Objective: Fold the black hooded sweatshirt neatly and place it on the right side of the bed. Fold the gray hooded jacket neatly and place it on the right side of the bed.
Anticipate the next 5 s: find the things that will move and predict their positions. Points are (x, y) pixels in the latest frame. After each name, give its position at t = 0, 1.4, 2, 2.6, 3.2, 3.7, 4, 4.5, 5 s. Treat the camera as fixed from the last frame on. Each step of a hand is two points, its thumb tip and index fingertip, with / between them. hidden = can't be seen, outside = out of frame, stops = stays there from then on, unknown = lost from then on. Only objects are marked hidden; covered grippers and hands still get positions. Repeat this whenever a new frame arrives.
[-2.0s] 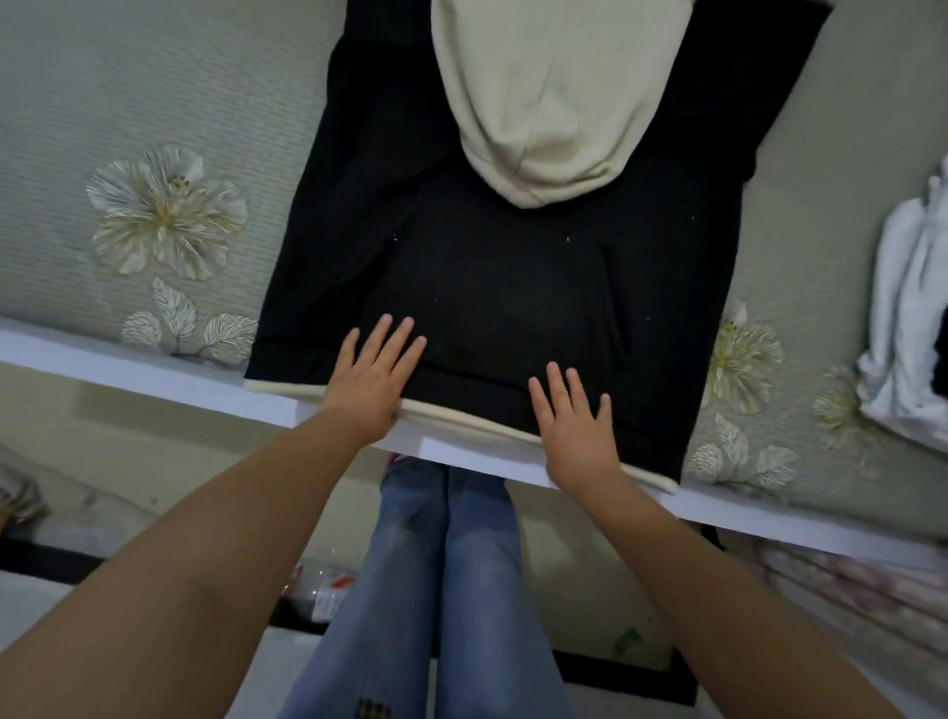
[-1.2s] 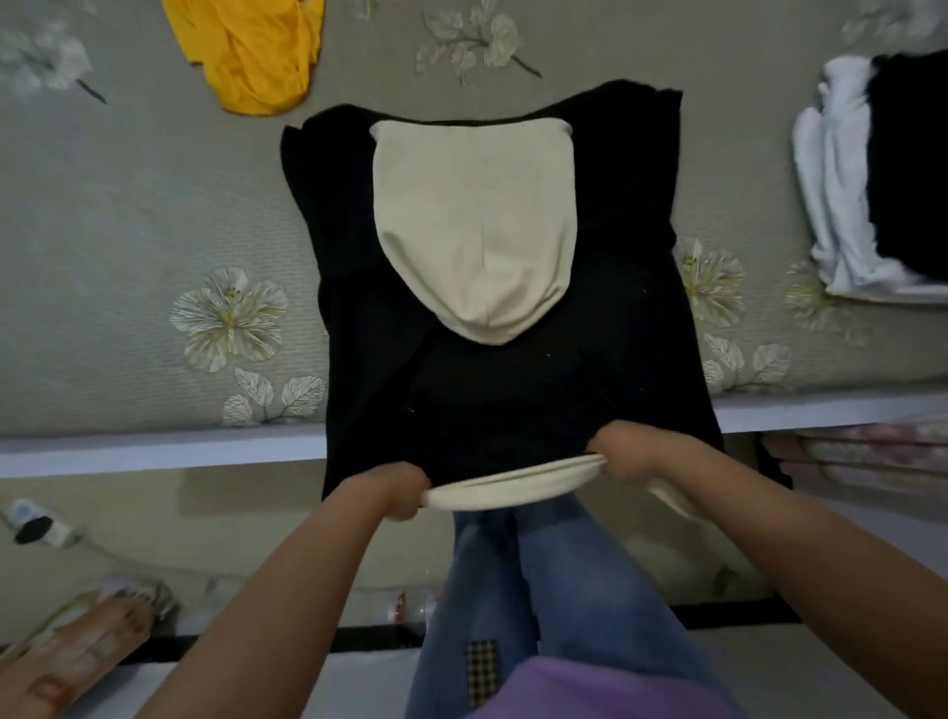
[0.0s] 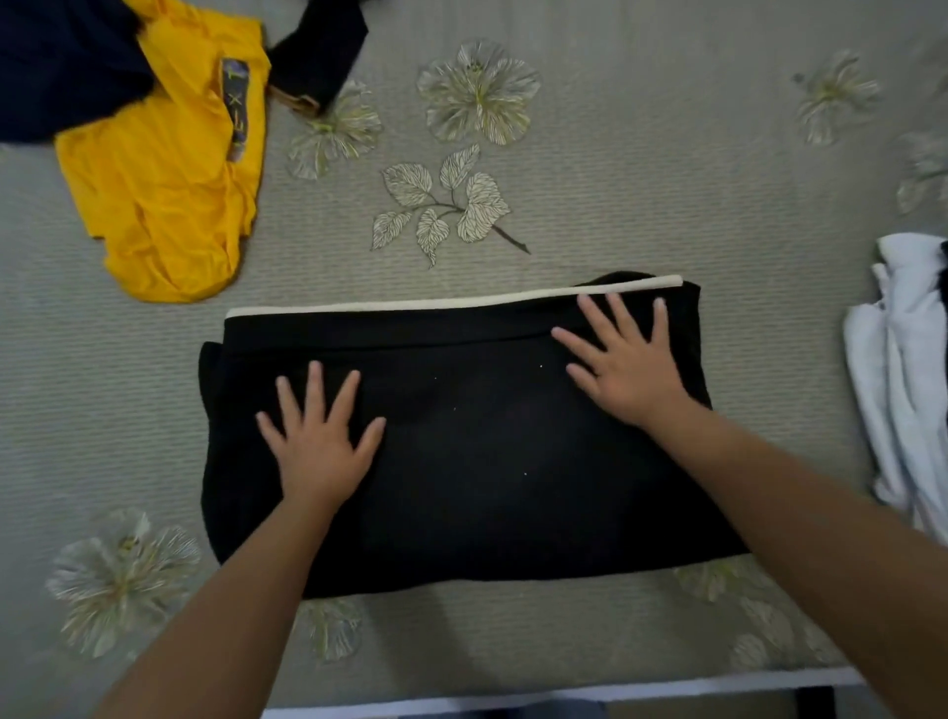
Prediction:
black sweatshirt with cream hood: (474, 437) (474, 498) outside outside outside outside hidden hidden hidden
left hand: (374, 415)/(343, 365) (364, 497)/(384, 425) outside outside (933, 367)/outside (468, 404)/(463, 299) outside unknown
right hand: (564, 364)/(553, 319) (564, 462)/(572, 429) outside outside outside (590, 451)/(639, 323) outside unknown

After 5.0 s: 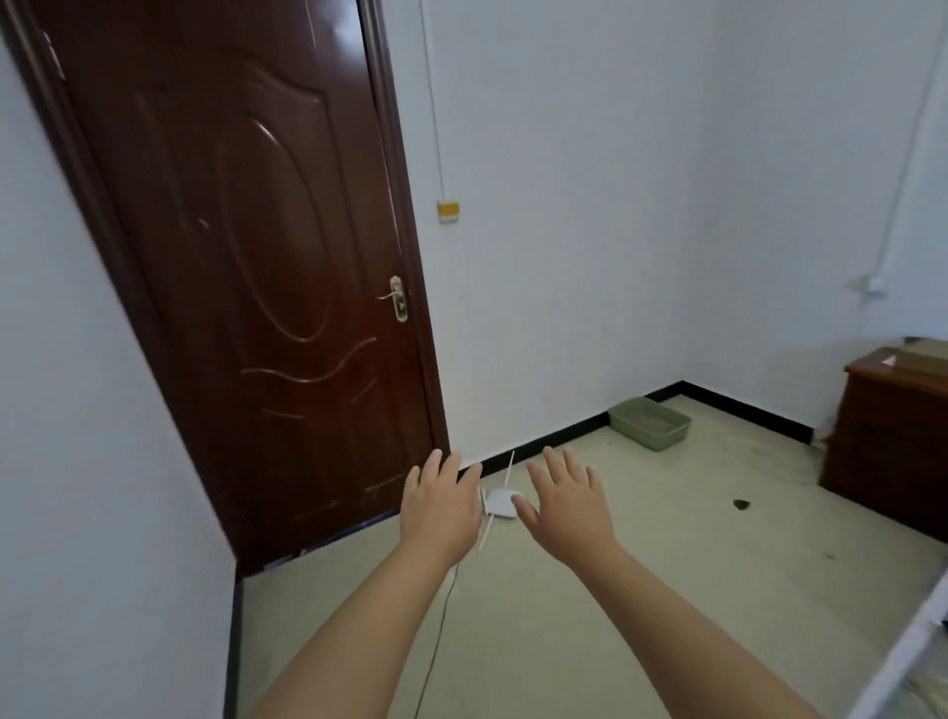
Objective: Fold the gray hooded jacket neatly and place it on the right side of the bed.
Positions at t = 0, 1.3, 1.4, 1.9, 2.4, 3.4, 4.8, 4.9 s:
left hand: (477, 486)/(477, 449) (908, 366)/(918, 355) (945, 368)/outside outside outside outside outside outside
right hand: (512, 489)/(528, 451) (943, 387)/outside outside outside outside outside outside outside

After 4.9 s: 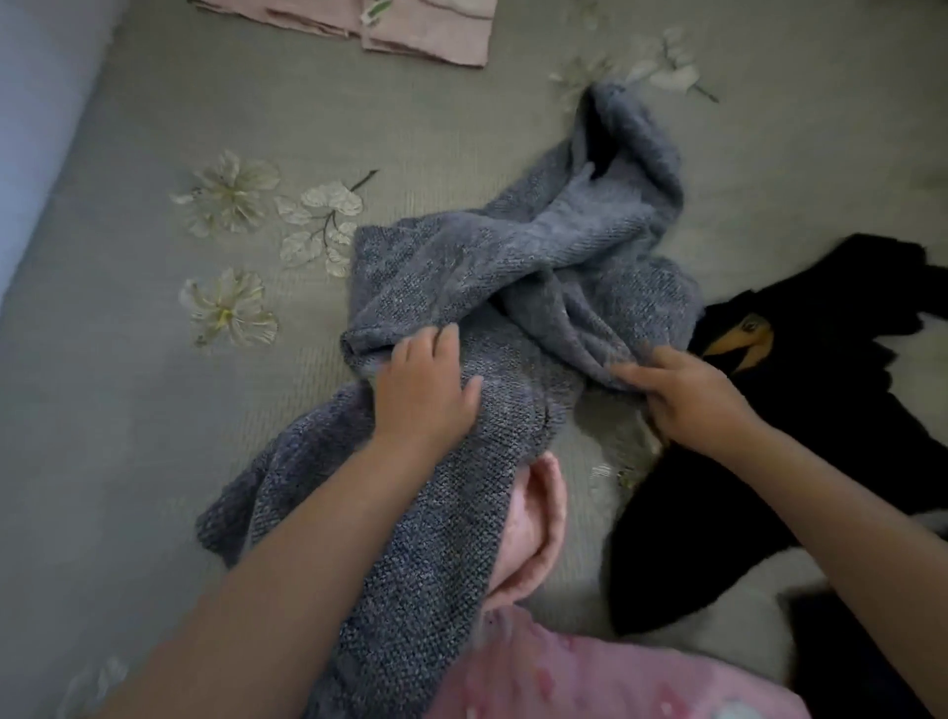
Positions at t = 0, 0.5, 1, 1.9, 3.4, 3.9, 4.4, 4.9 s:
gray knit hooded jacket: (474, 356) (553, 394) (545, 403) (613, 458) (925, 437) hidden outside outside
left hand: (478, 366)/(444, 311) (575, 364)/(574, 338) (564, 356)/(569, 324) (572, 485)/(565, 501) unknown
right hand: (653, 402)/(613, 381) (779, 500)/(769, 513) (746, 306)/(752, 323) (881, 577)/(903, 580) unknown

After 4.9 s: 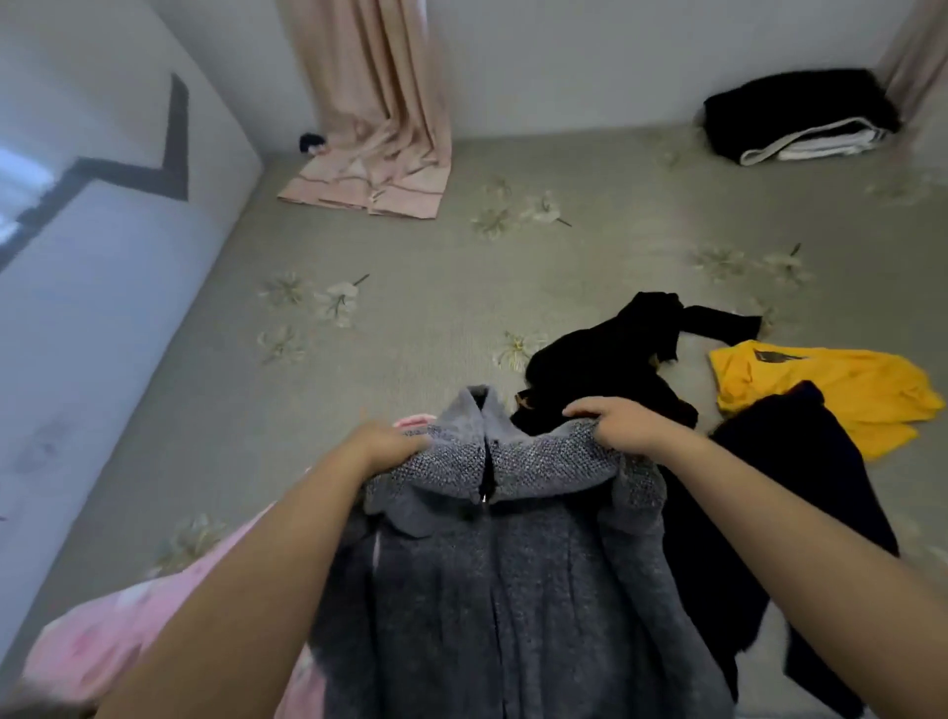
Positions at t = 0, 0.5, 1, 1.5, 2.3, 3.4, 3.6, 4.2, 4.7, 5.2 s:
gray knit hooded jacket: (501, 593) (483, 428) (494, 485) (490, 486) (495, 478) (484, 492) (445, 490) (402, 452) (437, 462) (470, 476)
pink patterned child's jacket: (133, 630) (133, 630) (133, 630) (133, 630) (133, 630) (227, 612) (242, 630) (216, 437) (217, 392) (217, 392)
left hand: (430, 442)/(419, 434) (407, 271)/(404, 253) (470, 421)/(449, 388) (413, 434)/(418, 401) (390, 452)/(383, 431) (288, 518)/(298, 535) (272, 526)/(254, 518) (95, 352)/(95, 360) (312, 450)/(289, 423) (379, 531)/(352, 517)
right hand: (604, 430)/(567, 422) (569, 282)/(540, 257) (531, 433)/(538, 418) (594, 414)/(599, 388) (578, 460)/(572, 438) (481, 523)/(494, 513) (392, 485)/(372, 454) (340, 402)/(332, 399) (386, 441)/(384, 414) (443, 583)/(470, 579)

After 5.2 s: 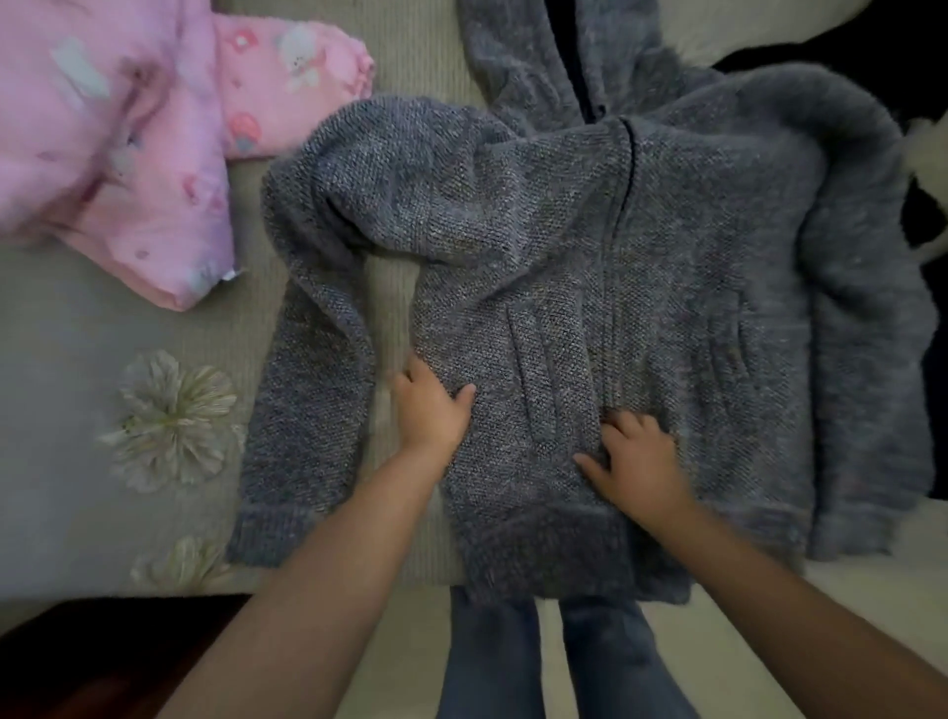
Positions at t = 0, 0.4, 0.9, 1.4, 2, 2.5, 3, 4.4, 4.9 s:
gray knit hooded jacket: (615, 304) (585, 316) (558, 326) (559, 324) (565, 340) (571, 337) (578, 329) (555, 287) (542, 294)
left hand: (468, 380)/(416, 354) (372, 417)/(353, 388) (473, 476)/(455, 412) (459, 509)/(429, 445) (414, 538)/(440, 484) (450, 553)/(458, 482) (463, 353)/(452, 339) (314, 270)/(225, 212) (220, 278)/(206, 267)
right hand: (572, 451)/(598, 440) (498, 505)/(521, 466) (566, 468)/(577, 409) (721, 502)/(763, 444) (774, 589)/(766, 506) (680, 478)/(676, 430) (621, 379)/(630, 382) (493, 237)/(508, 194) (473, 325)/(467, 282)

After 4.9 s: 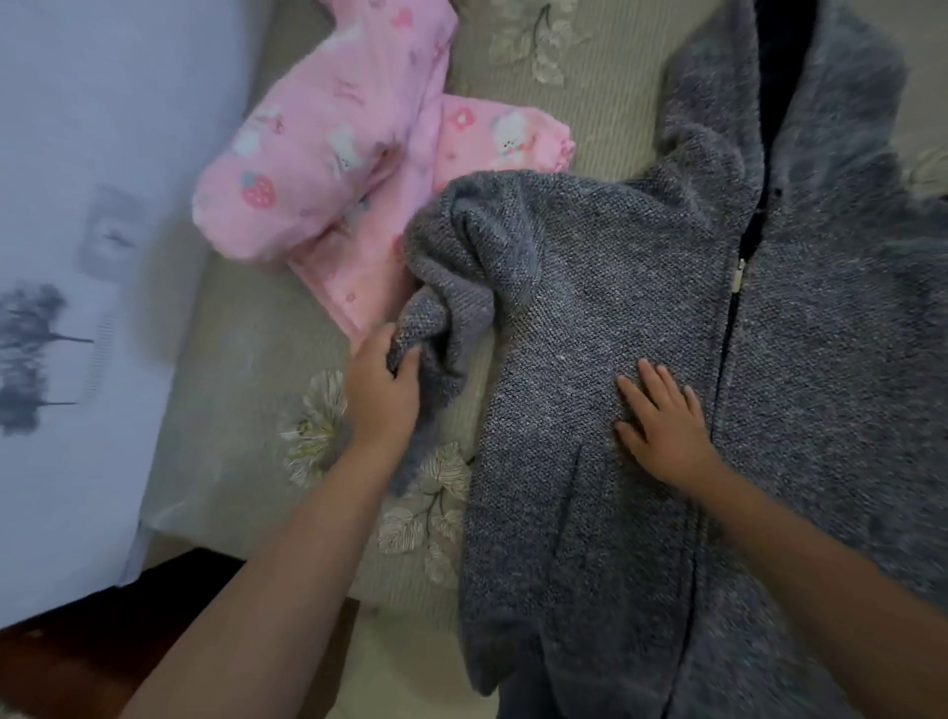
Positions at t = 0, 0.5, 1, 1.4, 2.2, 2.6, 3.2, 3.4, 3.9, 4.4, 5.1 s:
gray knit hooded jacket: (711, 415) (776, 439) (739, 443) (750, 412) (732, 411) (740, 382) (708, 386) (710, 388) (710, 388) (727, 398) (689, 391)
left hand: (411, 341)/(399, 325) (894, 333)/(895, 326) (583, 356)/(604, 296) (512, 317)/(502, 296) (569, 233)/(589, 234) (498, 193)/(489, 211) (607, 333)/(600, 281) (615, 334)/(600, 281) (741, 464)/(740, 398) (730, 481)/(731, 414) (565, 379)/(550, 329)
right hand: (615, 413)/(617, 367) (940, 496)/(895, 486) (773, 451)/(816, 415) (909, 416)/(893, 344) (911, 383)/(908, 359) outside (801, 369)/(804, 342) (805, 364)/(803, 329) outside outside (755, 445)/(750, 398)

